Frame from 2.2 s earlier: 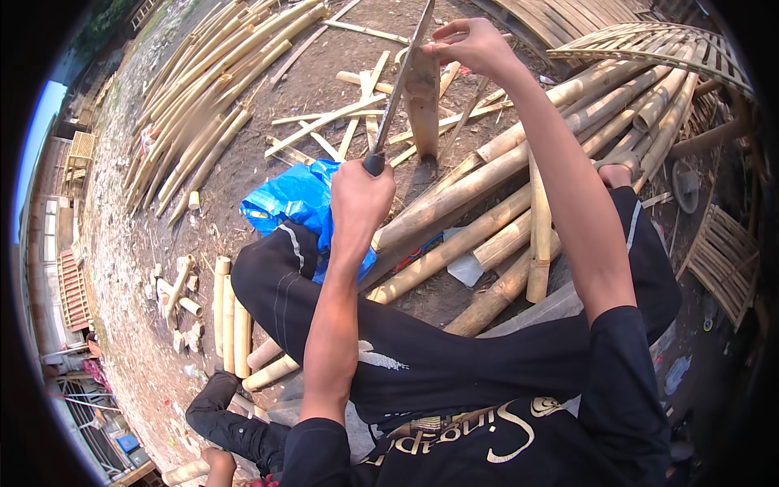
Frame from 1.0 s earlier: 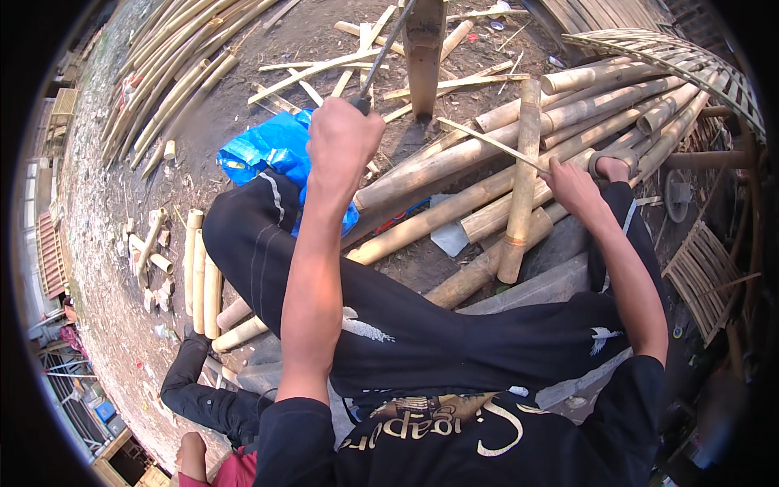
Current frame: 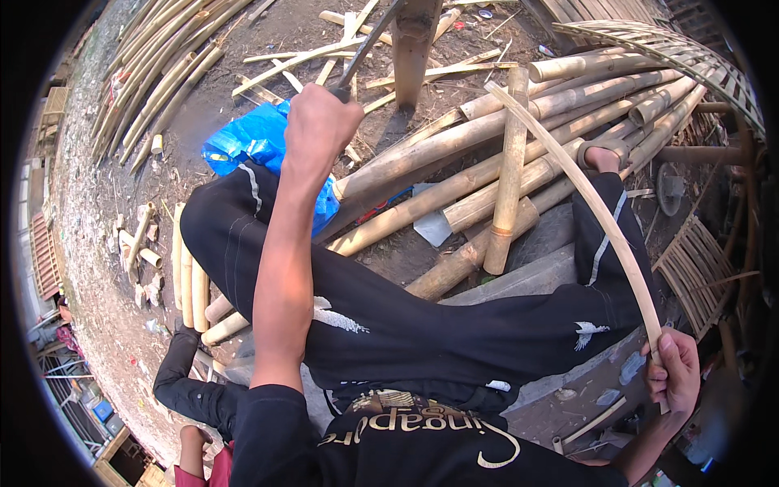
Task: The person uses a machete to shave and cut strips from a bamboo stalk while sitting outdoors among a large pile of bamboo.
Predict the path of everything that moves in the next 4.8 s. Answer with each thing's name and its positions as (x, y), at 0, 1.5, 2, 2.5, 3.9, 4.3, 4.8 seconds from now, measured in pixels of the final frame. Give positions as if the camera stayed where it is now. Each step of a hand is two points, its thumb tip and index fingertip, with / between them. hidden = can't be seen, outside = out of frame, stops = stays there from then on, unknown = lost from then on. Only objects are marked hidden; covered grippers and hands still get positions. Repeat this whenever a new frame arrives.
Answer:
machete with black handle: (371, 40) (450, 35) (408, 17) (414, 24) (405, 34) (404, 47) (412, 45)
partly split bamboo section: (413, 51) (452, 64) (427, 54) (431, 55) (421, 59) stops
thin bamboo strip: (590, 195) (742, 209) hidden hidden (541, 19) stops
left hand: (348, 99)/(329, 114) (387, 105)/(368, 104) (355, 98)/(342, 99) (354, 107)/(339, 109) (354, 126)/(341, 139) (361, 121)/(352, 136) (373, 116)/(363, 128)

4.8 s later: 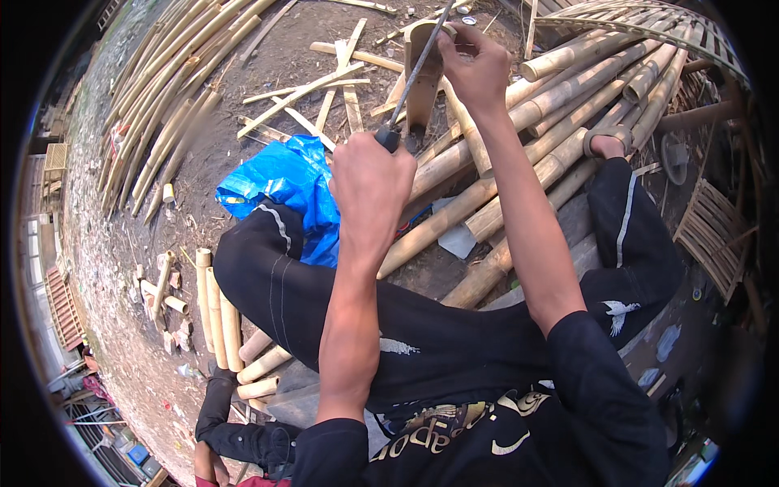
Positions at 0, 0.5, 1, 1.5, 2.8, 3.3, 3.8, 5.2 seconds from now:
machete with black handle: (416, 68) (397, 58) (393, 71) (386, 79) (421, 45) (408, 39) (426, 55) (383, 20)
partly split bamboo section: (421, 80) (408, 75) (406, 75) (407, 81) (420, 80) (407, 79) (415, 73) (409, 63)
short thick bamboo tube: (469, 128) (462, 105) hidden hidden (459, 121) (604, 49) hidden (502, 23)
left hand: (392, 143)/(382, 156) (387, 148)/(372, 161) (373, 151)/(367, 167) (377, 150)/(371, 165) (387, 149)/(374, 156) (385, 142)/(372, 145) (390, 149)/(386, 150) (316, 68)/(306, 66)
right hand: (437, 37)/(447, 28) (452, 125)/(507, 112) (415, 46)/(430, 27) (425, 44)/(434, 38) (465, 151)/(469, 169) (646, 117)/(630, 121) unknown

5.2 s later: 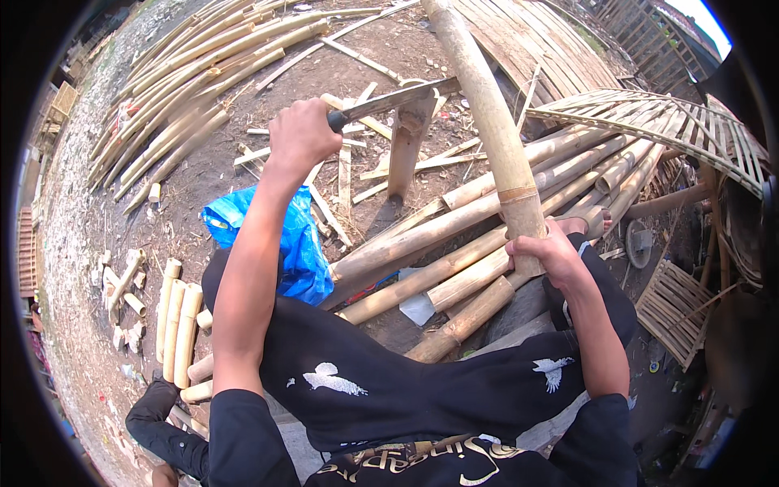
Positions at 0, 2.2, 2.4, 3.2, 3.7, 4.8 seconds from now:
machete with black handle: (396, 100) (440, 81) (460, 92) (460, 107) (466, 116) (461, 131)
partly split bamboo section: (408, 144) (452, 124) (467, 130) (459, 139) (462, 149) (465, 154)
short thick bamboo tube: (493, 122) (511, 268) (511, 268) (492, 283) (500, 275) (563, 186)
left hand: (329, 129)/(321, 124) (363, 96)/(348, 92) (379, 100)/(368, 93) (383, 114)/(371, 109) (384, 116)/(379, 113) (381, 138)/(374, 135)

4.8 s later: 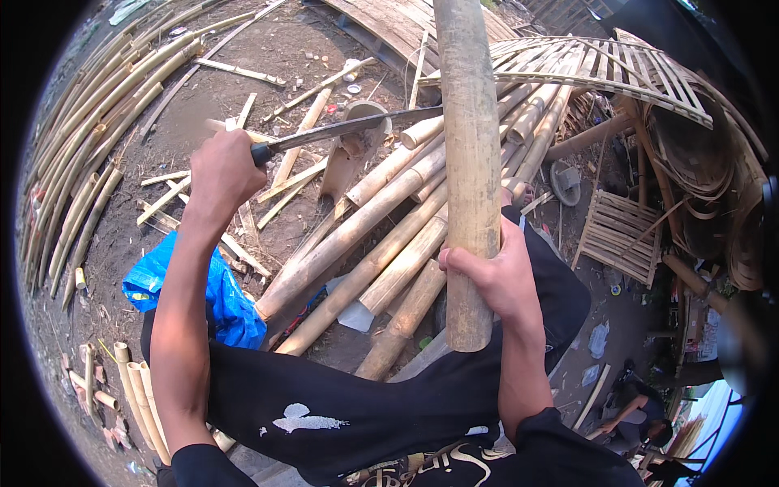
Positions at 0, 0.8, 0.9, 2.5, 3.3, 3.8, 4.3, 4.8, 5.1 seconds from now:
short thick bamboo tube: (471, 158) (435, 258) (435, 258) (435, 258) (435, 258) (434, 257) (446, 230) (703, 275) (431, 182)
left hand: (255, 164)/(247, 162) (245, 165)/(234, 166) (246, 165)/(235, 167) (249, 167)/(241, 167) (247, 164)/(238, 164) (249, 172)/(240, 173) (252, 154)/(250, 150) (251, 143)/(245, 148) (242, 141)/(238, 145)
right hand: (450, 256)/(459, 237) (565, 294)/(625, 224) (606, 321)/(669, 225) unknown

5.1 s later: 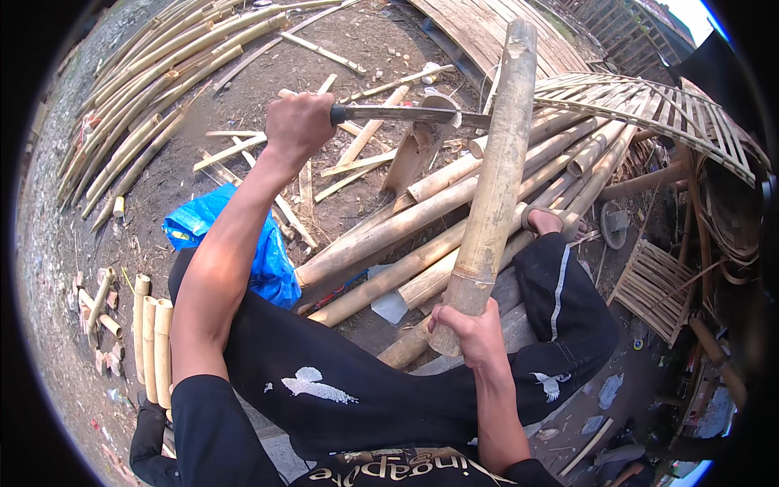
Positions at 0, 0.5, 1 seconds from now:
machete with black handle: (420, 114) (425, 118) (401, 93)
partly split bamboo section: (419, 146) (423, 144) (402, 132)
short thick bamboo tube: (499, 183) (694, 245) (499, 209)
left hand: (328, 108)/(323, 111) (330, 111)/(327, 114) (307, 112)/(302, 114)
right hand: (439, 306)/(443, 301) (577, 252)/(597, 224) (463, 305)/(462, 294)

